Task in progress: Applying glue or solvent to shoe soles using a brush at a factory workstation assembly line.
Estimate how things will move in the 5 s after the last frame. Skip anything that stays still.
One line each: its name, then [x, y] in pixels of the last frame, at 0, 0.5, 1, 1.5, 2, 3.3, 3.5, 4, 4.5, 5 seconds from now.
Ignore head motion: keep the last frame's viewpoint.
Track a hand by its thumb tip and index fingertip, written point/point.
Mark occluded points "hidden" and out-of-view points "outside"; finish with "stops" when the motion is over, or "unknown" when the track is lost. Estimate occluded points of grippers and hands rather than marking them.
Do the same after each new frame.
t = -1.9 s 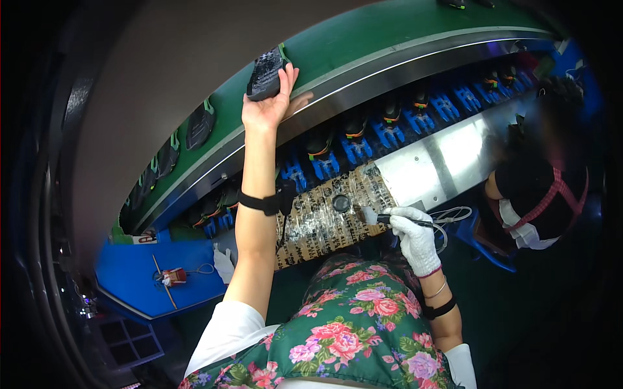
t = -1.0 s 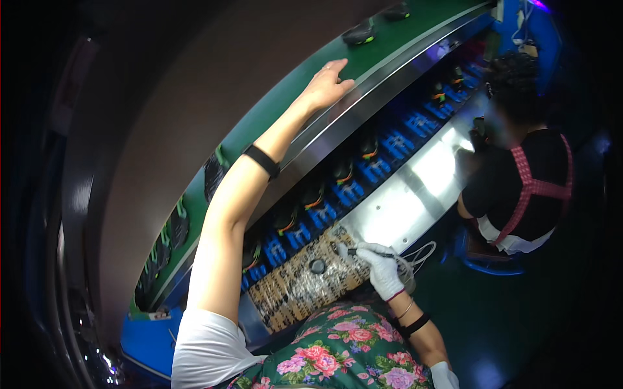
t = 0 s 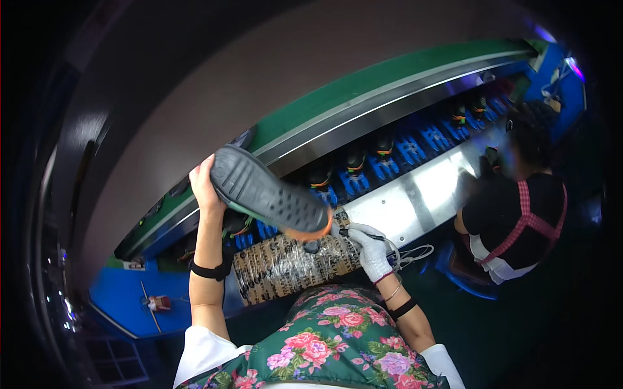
black shoe sole with orange and green trim: [270, 194] [247, 214] [285, 282] [282, 271] [287, 255] [294, 238] [289, 238] [281, 233] [275, 226] [273, 223]
black-handled glue brush with feed tube: [352, 233] [350, 238] [288, 255] [283, 260] [286, 228] [297, 261] [293, 268] [302, 264] [310, 275] [314, 277]
left hand: [209, 155]/[215, 143] [210, 165]/[230, 160] [265, 231]/[284, 234] [251, 253]/[301, 257] [253, 247]/[301, 231] [265, 234]/[307, 226] [256, 231]/[308, 229] [248, 226]/[305, 226] [237, 222]/[295, 215] [234, 220]/[294, 212]
right hand: [352, 233]/[352, 227] [354, 239]/[354, 232] [300, 256]/[296, 244] [292, 269]/[288, 258] [292, 252]/[276, 236] [304, 270]/[293, 260] [300, 282]/[288, 275] [309, 285]/[298, 274] [313, 283]/[307, 275] [317, 286]/[314, 280]

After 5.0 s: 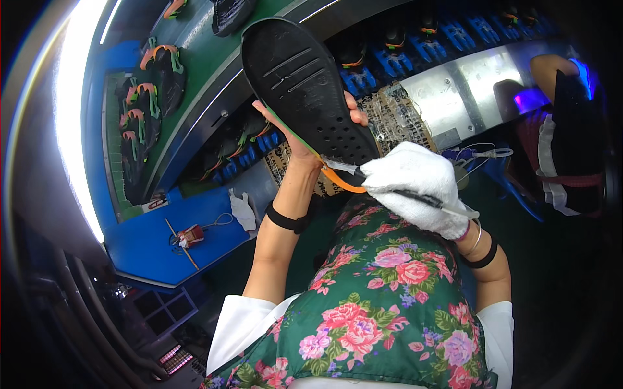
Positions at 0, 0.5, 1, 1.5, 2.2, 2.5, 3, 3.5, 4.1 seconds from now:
black shoe sole with orange and green trim: [306, 102] [310, 92] [318, 89] [331, 90] [340, 93] [362, 98] [370, 106] [371, 118] [401, 123]
black-handled glue brush with feed tube: [375, 179] [381, 177] [379, 186] [394, 183] [388, 187] [385, 180] [411, 165] [432, 152] [447, 129]
left hand: [248, 111]/[336, 85] [241, 105]/[341, 87] [250, 99]/[350, 70] [263, 96]/[361, 77] [259, 85]/[369, 76] [281, 69]/[386, 79] [322, 66]/[391, 82] [374, 131]/[386, 123] [343, 121]/[418, 108]
right hand: [380, 192]/[377, 183] [389, 187]/[386, 178] [382, 204]/[384, 194] [400, 196]/[401, 184] [394, 202]/[389, 195] [393, 199]/[387, 193] [411, 172]/[408, 162] [414, 152]/[412, 142] [446, 148]/[448, 132]

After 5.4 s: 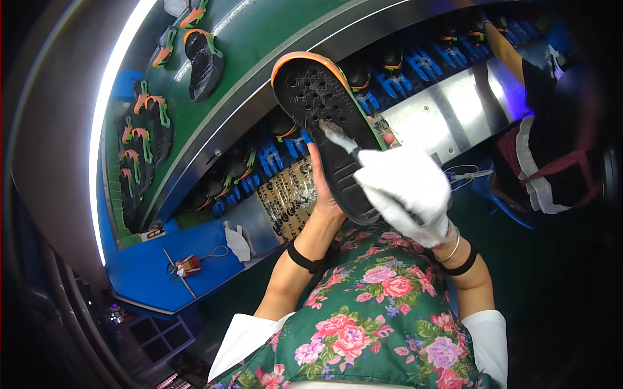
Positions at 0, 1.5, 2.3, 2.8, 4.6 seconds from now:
black shoe sole with orange and green trim: [331, 136] [330, 124] [378, 118] [369, 107] [240, 38]
black-handled glue brush with feed tube: [365, 160] [382, 217] [377, 221] [377, 193] [415, 176]
left hand: [299, 141]/[361, 114] [289, 131]/[352, 100] [325, 127]/[368, 120] [315, 115]/[364, 109] [209, 52]/[252, 27]
right hand: [373, 191]/[365, 176] [387, 227]/[386, 221] [388, 232]/[375, 224] [380, 208]/[379, 202] [420, 180]/[416, 170]

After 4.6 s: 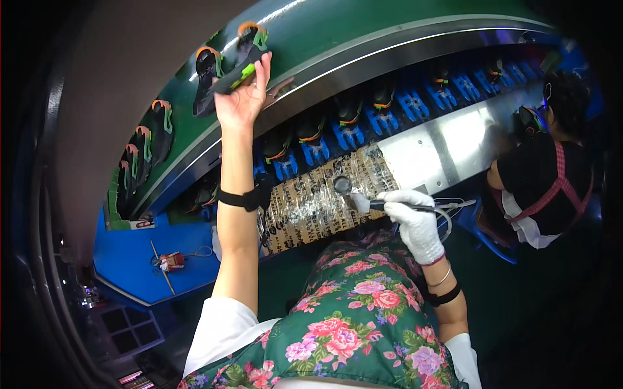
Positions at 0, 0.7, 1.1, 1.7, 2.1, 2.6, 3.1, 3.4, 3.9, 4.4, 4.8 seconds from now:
black shoe sole with orange and green trim: [243, 60] [256, 53] stops
black shoe sole with orange and green trim: hidden outside outside [417, 1] [295, 146] [337, 220] [326, 186] [335, 176] [345, 176] [343, 159] [339, 164]
black-handled glue brush with feed tube: [385, 205] [398, 189] [414, 183] [419, 166] [422, 151] [360, 173] [350, 169] [342, 139] [355, 138] [349, 168] [357, 178]
left hand: [215, 69]/[256, 52] [337, 16]/[360, 23] [451, 10]/outside [373, 6]/outside [244, 97]/[244, 81] [302, 172]/[337, 174] [283, 173]/[345, 167] [285, 170]/[333, 141] [293, 179]/[340, 147] [300, 173]/[342, 152] [300, 176]/[353, 162]
right hand: [389, 209]/[386, 199] [402, 191]/[400, 184] [416, 186]/[415, 180] [420, 169]/[419, 163] [425, 156]/[424, 149] [366, 178]/[360, 167] [349, 181]/[347, 165] [352, 158]/[342, 138] [363, 172]/[354, 148] [356, 191]/[345, 173] [364, 192]/[356, 175]

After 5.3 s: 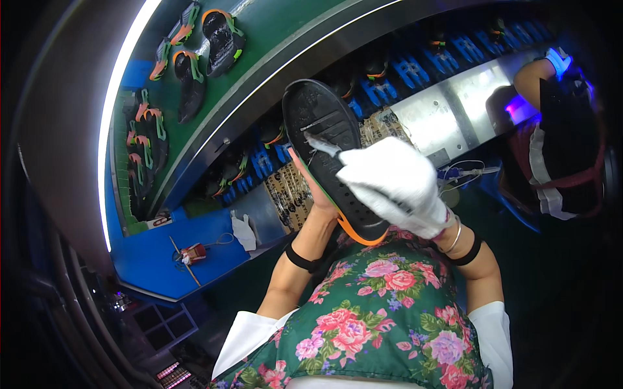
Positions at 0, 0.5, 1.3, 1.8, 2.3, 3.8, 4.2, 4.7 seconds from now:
black shoe sole with orange and green trim: [333, 160] [322, 149] [313, 135] [309, 130] [307, 126] [325, 107] [349, 110] [353, 126]
black-handled glue brush with feed tube: [352, 163] [352, 198] [366, 190] [375, 199] [378, 206] [390, 195] [384, 187] [381, 198]
left hand: [286, 157]/[327, 132] [272, 151]/[345, 133] [258, 144]/[334, 115] [250, 147]/[334, 115] [244, 153]/[333, 107] [260, 121]/[346, 91] [279, 104]/[369, 98] [298, 95]/[372, 108]
right hand: [359, 186]/[350, 171] [364, 209]/[350, 201] [377, 209]/[370, 201] [382, 216]/[378, 204] [385, 218]/[383, 209] [393, 200]/[392, 191] [395, 209]/[388, 199] [389, 210]/[386, 200]

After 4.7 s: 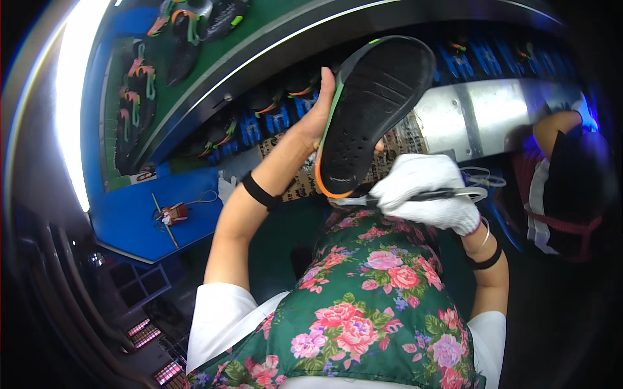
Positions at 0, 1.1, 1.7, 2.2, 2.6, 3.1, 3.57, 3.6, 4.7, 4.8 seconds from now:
black shoe sole with orange and green trim: [367, 112] [366, 128] [379, 124] [367, 118] [357, 98] [339, 85] [336, 83] [336, 83] [370, 92] [377, 95]
black-handled glue brush with feed tube: [385, 199] [408, 156] [383, 145] [402, 131] [388, 144] [394, 162] [388, 172] [382, 182] [375, 206] [381, 203]
left hand: [313, 66]/[391, 97] [311, 138]/[378, 129] [334, 142]/[395, 138] [327, 120]/[394, 117] [323, 100]/[397, 91] [308, 90]/[375, 69] [300, 90]/[373, 69] [299, 91]/[372, 68] [309, 83]/[388, 86] [316, 88]/[392, 92]
right hand: [389, 214]/[389, 204] [410, 171]/[412, 160] [394, 186]/[380, 160] [403, 165]/[399, 150] [389, 170]/[382, 157] [394, 177]/[394, 166] [388, 198]/[385, 191] [383, 205]/[378, 198] [381, 226]/[374, 219] [388, 220]/[383, 212]

